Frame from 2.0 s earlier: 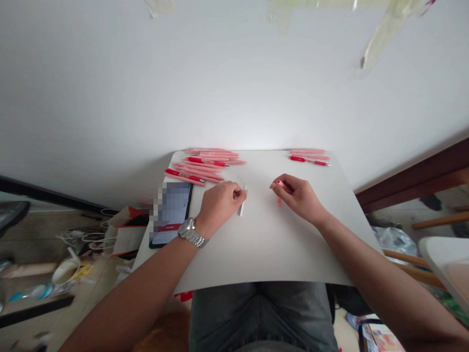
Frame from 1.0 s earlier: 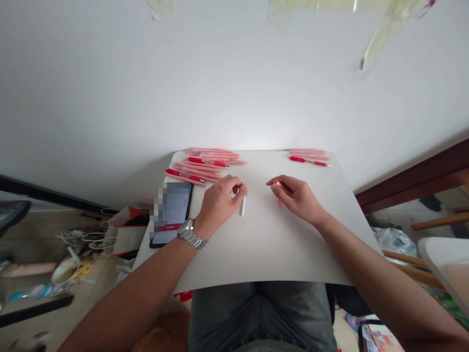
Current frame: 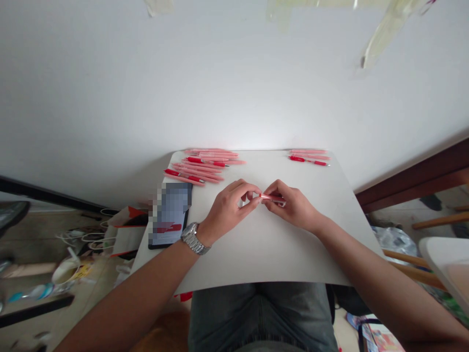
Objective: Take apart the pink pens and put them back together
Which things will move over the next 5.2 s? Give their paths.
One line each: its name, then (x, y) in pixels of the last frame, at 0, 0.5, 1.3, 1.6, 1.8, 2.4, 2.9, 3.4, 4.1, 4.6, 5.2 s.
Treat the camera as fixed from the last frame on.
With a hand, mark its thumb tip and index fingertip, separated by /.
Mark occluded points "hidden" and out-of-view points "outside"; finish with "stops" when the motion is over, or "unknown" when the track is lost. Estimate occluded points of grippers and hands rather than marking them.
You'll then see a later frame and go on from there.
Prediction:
pink pen barrel: (271, 198) (268, 191) (266, 184) (273, 179) (274, 179) (274, 182) (275, 181) (275, 179) (278, 173) (278, 175) (276, 177)
small translucent white pen part: hidden hidden hidden hidden hidden hidden hidden (255, 191) (269, 208) hidden hidden
left hand: (258, 198)/(260, 196) (254, 192)/(255, 192) (249, 188)/(251, 184) (245, 189)/(245, 184) (245, 190)/(244, 184) (244, 191)/(244, 185) (244, 192)/(245, 185) (244, 192)/(245, 185) (263, 214)/(272, 207) (260, 207)/(267, 202) (246, 188)/(247, 192)
right hand: (266, 204)/(268, 199) (268, 197)/(268, 188) (272, 186)/(271, 183) (276, 182)/(277, 180) (277, 182)/(278, 180) (277, 184)/(277, 182) (277, 183)/(278, 181) (278, 182)/(278, 180) (284, 176)/(282, 171) (281, 177)/(282, 176) (288, 170)/(287, 174)

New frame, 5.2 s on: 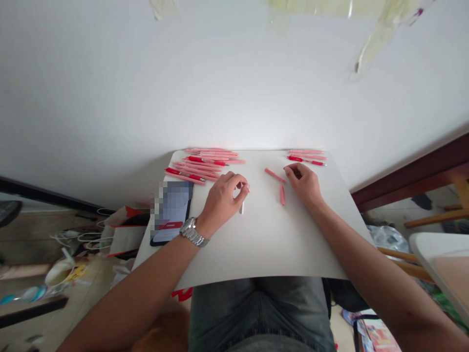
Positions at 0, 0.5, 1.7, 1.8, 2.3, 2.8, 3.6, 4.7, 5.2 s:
left hand: (246, 186)/(247, 190) (237, 187)/(238, 187) (239, 187)/(238, 187) (239, 187)/(237, 187) (240, 188)/(238, 187) (239, 186)/(238, 187) (237, 188)/(238, 187) (238, 189)/(239, 187) (245, 188)/(243, 186)
right hand: (286, 169)/(286, 173) (290, 169)/(288, 174) (294, 210)/(297, 214) (293, 209)/(295, 214) (265, 185)/(262, 187) (258, 181)/(256, 183) (288, 157)/(290, 170) (286, 159)/(289, 171) (284, 160)/(289, 172)

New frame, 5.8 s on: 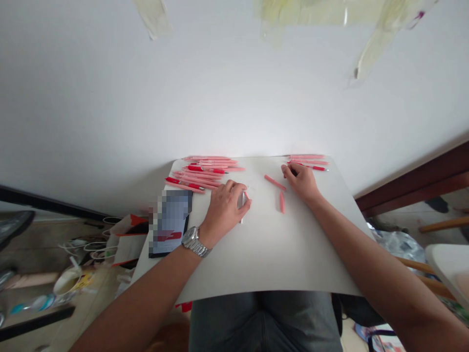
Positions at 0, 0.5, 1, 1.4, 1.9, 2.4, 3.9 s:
left hand: (248, 200)/(247, 192) (241, 196)/(246, 192) (232, 191)/(239, 191) (231, 190)/(238, 190) (239, 190)/(241, 191) (250, 193)/(252, 198) (246, 192)/(244, 196)
right hand: (283, 167)/(289, 179) (265, 185)/(264, 182) (253, 201)/(246, 191) (251, 200)/(246, 194) (256, 200)/(253, 190) (257, 206)/(251, 193) (257, 190)/(254, 189)

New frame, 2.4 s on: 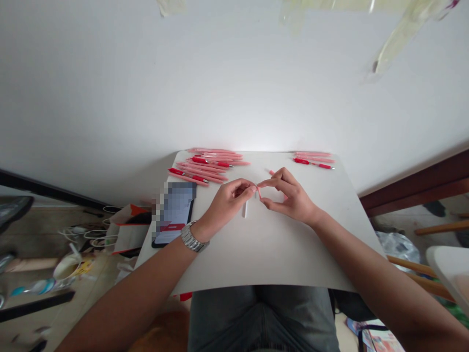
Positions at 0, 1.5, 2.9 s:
left hand: (257, 188)/(258, 193) (252, 187)/(250, 190) (253, 188)/(249, 188)
right hand: (262, 201)/(257, 187) (261, 185)/(259, 184) (282, 171)/(276, 161)

